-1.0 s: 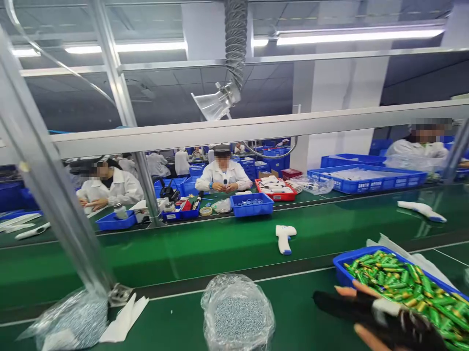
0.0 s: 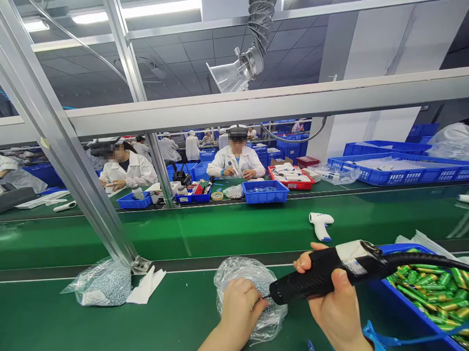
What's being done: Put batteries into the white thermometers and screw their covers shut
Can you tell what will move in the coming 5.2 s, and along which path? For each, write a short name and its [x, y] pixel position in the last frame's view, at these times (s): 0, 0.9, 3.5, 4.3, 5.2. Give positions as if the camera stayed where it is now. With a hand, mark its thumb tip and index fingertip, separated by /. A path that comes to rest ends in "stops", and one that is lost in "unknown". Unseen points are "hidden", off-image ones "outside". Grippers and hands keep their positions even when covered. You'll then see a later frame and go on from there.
black electric screwdriver: [326, 273] [336, 308] [334, 338] stops
pair of green batteries: hidden hidden [336, 271] [249, 325] [248, 334]
right hand: [340, 266]/[315, 249] [330, 308]/[310, 281] [347, 263]/[340, 265] [259, 309]/[243, 319] [260, 320]/[256, 330]

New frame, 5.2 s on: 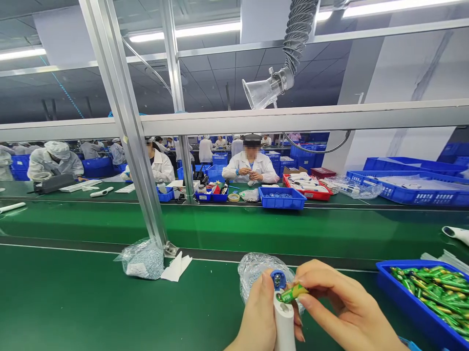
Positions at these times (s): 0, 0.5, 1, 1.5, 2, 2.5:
white infrared thermometer: [284, 324] [286, 326] [276, 320] [275, 319] [279, 324] [285, 331]
pair of green batteries: [292, 293] [292, 293] [272, 293] hidden hidden hidden
left hand: [263, 267]/[291, 295] [271, 269]/[290, 286] [254, 262]/[280, 288] [254, 257]/[280, 281] [265, 264]/[279, 286] [269, 278]/[294, 306]
right hand: [301, 287]/[301, 289] [294, 295]/[290, 284] [293, 296]/[283, 287] [290, 289]/[271, 285] [280, 286]/[270, 266] [289, 304]/[277, 283]

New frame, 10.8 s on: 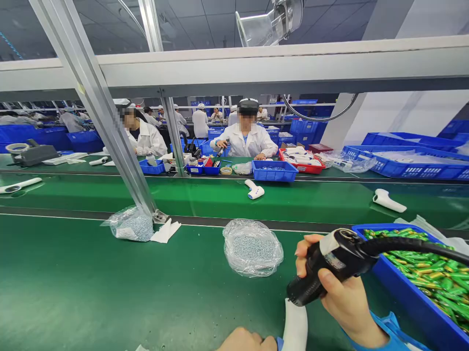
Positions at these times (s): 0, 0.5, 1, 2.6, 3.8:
black electric screwdriver: [331, 265] [320, 253] [342, 262] [338, 276] [338, 276]
white infrared thermometer: hidden hidden [290, 324] [248, 263] [256, 267]
pair of green batteries: hidden hidden hidden [376, 235] [263, 246]
right hand: [321, 263]/[310, 239] [305, 254]/[299, 239] [336, 262]/[316, 237] [362, 232]/[368, 237] [262, 243]/[258, 252]

